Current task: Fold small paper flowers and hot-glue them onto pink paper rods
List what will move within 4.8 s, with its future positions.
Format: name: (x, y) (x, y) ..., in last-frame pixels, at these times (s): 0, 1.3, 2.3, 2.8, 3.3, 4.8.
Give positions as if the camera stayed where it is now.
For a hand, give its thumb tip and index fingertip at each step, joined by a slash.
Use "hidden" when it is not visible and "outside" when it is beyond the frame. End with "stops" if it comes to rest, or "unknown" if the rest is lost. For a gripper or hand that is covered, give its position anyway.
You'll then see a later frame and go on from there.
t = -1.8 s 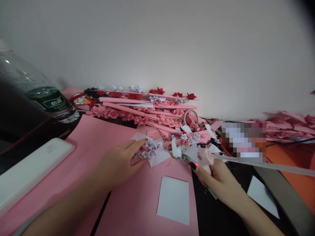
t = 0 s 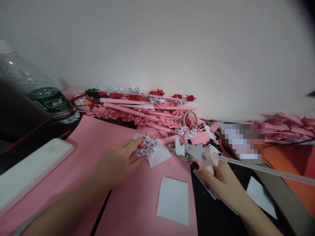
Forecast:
pink hot glue gun: (203, 155) (205, 137) stops
pink paper rod with white flowers: (157, 143) (154, 136) (157, 141) (159, 143) (159, 143) (160, 150)
small white paper flower: hidden (192, 156) (194, 153) (181, 156) (181, 157) (169, 150)
left hand: (143, 153)/(144, 139) (138, 147)/(138, 134) (142, 152)/(142, 138) (145, 155)/(145, 140) (144, 154)/(144, 140) (149, 160)/(150, 145)
right hand: (196, 163)/(204, 174) (200, 153)/(196, 152) (201, 152)/(197, 154) (201, 152)/(197, 151) (187, 158)/(183, 157) (180, 150)/(173, 153)

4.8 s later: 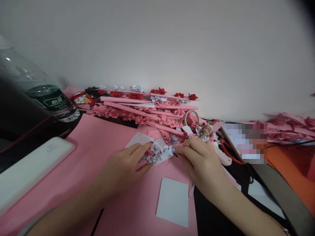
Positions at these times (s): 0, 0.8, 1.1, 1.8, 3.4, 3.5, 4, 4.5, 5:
pink hot glue gun: (207, 136) (207, 136) (207, 136) (207, 136) (207, 136) (207, 136) (208, 140) (249, 139) (209, 156)
pink paper rod with white flowers: (161, 150) (162, 151) (163, 152) (163, 152) (162, 145) (162, 143) (159, 137) (156, 135) (162, 144)
small white paper flower: (171, 150) (171, 151) (172, 151) (168, 154) (170, 144) (168, 141) (164, 136) (161, 133) (169, 143)
left hand: (150, 160)/(151, 145) (150, 160)/(152, 145) (151, 161)/(152, 146) (151, 161)/(154, 146) (147, 157)/(148, 141) (146, 154)/(146, 140) (142, 150)/(142, 135) (140, 147)/(141, 132) (147, 154)/(148, 140)
right hand: (182, 151)/(175, 153) (180, 151)/(174, 149) (180, 150)/(175, 151) (176, 156)/(171, 151) (200, 150)/(193, 141) (222, 144)/(216, 133) (213, 151)/(214, 140) (231, 145)/(228, 146) (201, 162)/(195, 158)

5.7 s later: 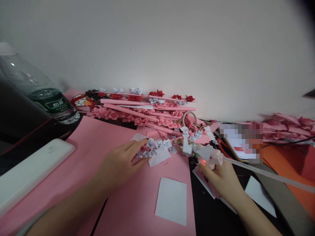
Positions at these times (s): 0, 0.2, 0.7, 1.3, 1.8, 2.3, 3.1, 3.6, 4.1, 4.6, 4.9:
right hand: (199, 159)/(196, 163) (197, 161)/(193, 161) (198, 160)/(194, 162) (198, 160)/(192, 155) (199, 159)/(193, 158) (199, 159)/(195, 162) (200, 160)/(197, 165) (200, 160)/(200, 167) (200, 161)/(200, 168) (200, 161)/(199, 170) (199, 162)/(196, 165)

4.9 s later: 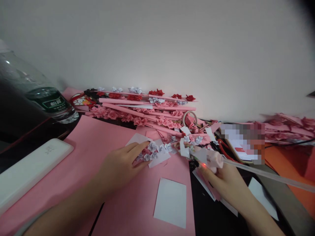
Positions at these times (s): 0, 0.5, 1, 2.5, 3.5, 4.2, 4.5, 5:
pink hot glue gun: (206, 157) (207, 157) (207, 157) (206, 157) (208, 155) (209, 154) (209, 154) (223, 155)
pink paper rod with white flowers: (162, 149) (162, 146) (162, 149) (161, 148) (162, 147) (160, 143) (160, 143) (158, 141)
small white paper flower: (167, 148) (167, 146) (168, 147) (167, 147) (167, 146) (166, 142) (166, 142) (163, 140)
left hand: (146, 159)/(148, 144) (145, 156)/(147, 142) (146, 158)/(148, 144) (145, 157)/(148, 142) (145, 156)/(147, 142) (145, 154)/(145, 140) (145, 155)/(145, 140) (143, 152)/(143, 137)
right hand: (199, 163)/(196, 166) (200, 162)/(196, 164) (199, 162)/(193, 160) (200, 161)/(201, 171) (201, 162)/(204, 172) unknown

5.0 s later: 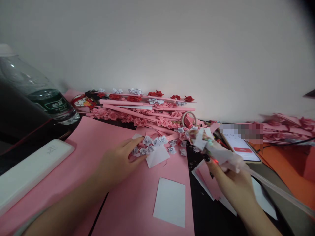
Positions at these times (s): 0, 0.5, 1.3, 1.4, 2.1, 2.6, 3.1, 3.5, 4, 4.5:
pink hot glue gun: (220, 154) (209, 140) (205, 136) stops
pink paper rod with white flowers: (157, 142) (152, 135) (153, 136) (154, 136) (154, 137) (155, 139) (158, 144) (161, 146) (161, 150) (161, 147)
small white paper flower: (163, 140) (157, 133) (158, 134) (159, 134) (159, 135) (160, 137) (164, 142) (167, 146) (167, 150) (167, 146)
small white paper flower: (171, 150) (171, 150) (171, 150) (171, 150) (172, 150) (173, 151) (176, 146) (176, 144) (173, 148) (174, 146)
left hand: (143, 152)/(143, 137) (138, 147)/(137, 134) (137, 148)/(137, 135) (138, 149)/(138, 136) (139, 149)/(139, 135) (141, 149)/(140, 136) (142, 152)/(144, 139) (144, 155)/(147, 143) stops
right hand: (207, 157)/(206, 158) (216, 151)/(214, 138) (209, 145)/(206, 141) (192, 149)/(188, 149) (178, 154)/(173, 150) (180, 153)/(174, 152) (185, 149)/(181, 147) (187, 146)/(181, 143) (187, 149)/(179, 148) (186, 151)/(180, 145)

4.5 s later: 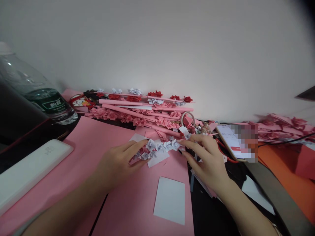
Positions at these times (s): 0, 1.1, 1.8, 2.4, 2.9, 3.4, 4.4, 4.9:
pink hot glue gun: (206, 132) (206, 132) (206, 138) (241, 133) (210, 145) (204, 147) (202, 148) (205, 145)
pink paper rod with white flowers: (161, 146) (159, 143) (153, 135) (152, 135) (157, 140) (158, 142) stops
small white paper flower: (167, 146) (165, 141) (158, 133) (157, 133) (162, 139) (164, 140) stops
small white paper flower: (174, 145) (171, 141) (164, 131) (163, 132) (168, 138) stops
left hand: (145, 156)/(148, 143) (142, 153)/(145, 139) (136, 145)/(137, 132) (137, 146)/(138, 132) (140, 151)/(143, 137) (141, 151)/(144, 139) (143, 153)/(144, 140) (143, 156)/(145, 141)
right hand: (186, 150)/(180, 144) (201, 145)/(195, 136) (212, 150)/(212, 140) (226, 139)/(229, 151) (201, 152)/(208, 163) (198, 153)/(205, 167) (196, 155)/(198, 160) (198, 154)/(211, 173)

